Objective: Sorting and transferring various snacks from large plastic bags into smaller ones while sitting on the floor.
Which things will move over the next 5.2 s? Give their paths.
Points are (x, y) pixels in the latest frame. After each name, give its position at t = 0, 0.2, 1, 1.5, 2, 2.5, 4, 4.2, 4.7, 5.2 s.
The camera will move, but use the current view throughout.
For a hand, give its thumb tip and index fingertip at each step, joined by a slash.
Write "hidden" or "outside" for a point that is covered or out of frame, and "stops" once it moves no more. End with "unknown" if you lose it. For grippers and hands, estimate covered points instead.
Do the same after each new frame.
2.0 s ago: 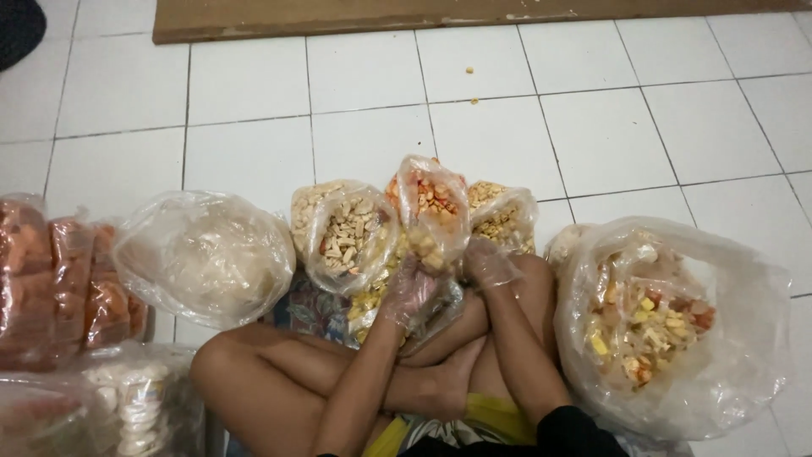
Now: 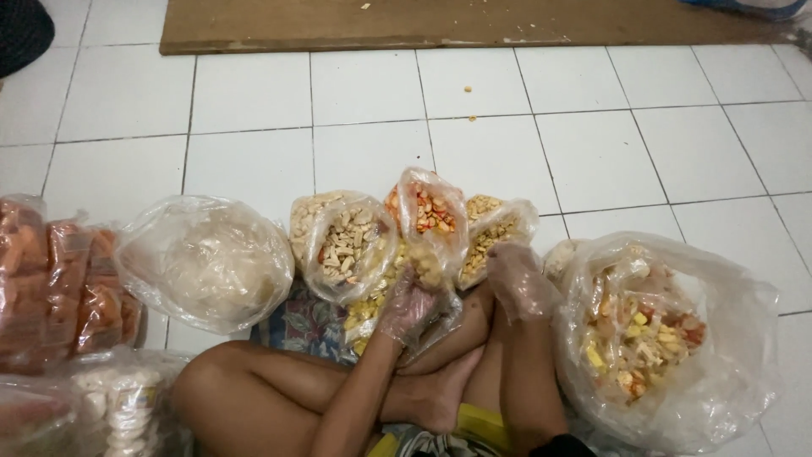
right hand: (496, 272)/(496, 259) (459, 269)/(465, 272) (458, 275)/(464, 274) (462, 273)/(467, 270) (465, 275)/(469, 271) (470, 277)/(472, 273) (461, 270)/(466, 271) (472, 286)/(477, 286) (522, 346)/(525, 344) (463, 271)/(469, 274)

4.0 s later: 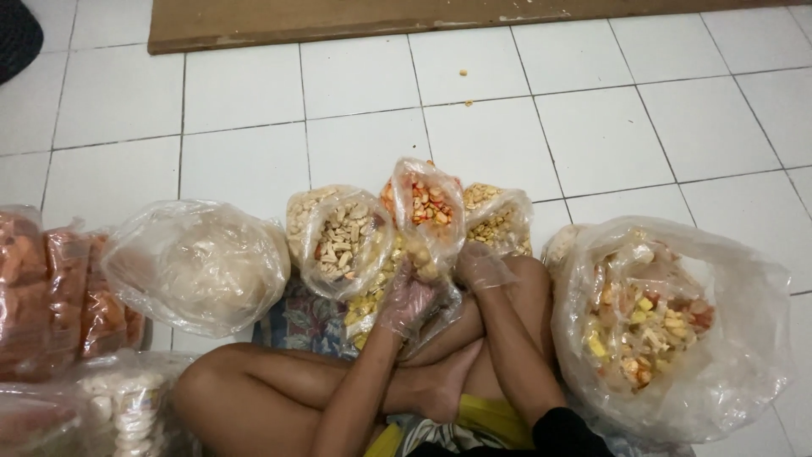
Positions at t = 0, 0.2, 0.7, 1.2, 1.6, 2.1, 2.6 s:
small yellow snack piece: hidden hidden hidden hidden hidden (481, 208) (444, 239)
right hand: (460, 262)/(466, 262) (472, 278)/(478, 277) (524, 336)/(527, 334) (463, 263)/(469, 265) (462, 262)/(467, 264) (475, 215)/(472, 208) (442, 252)/(442, 231)

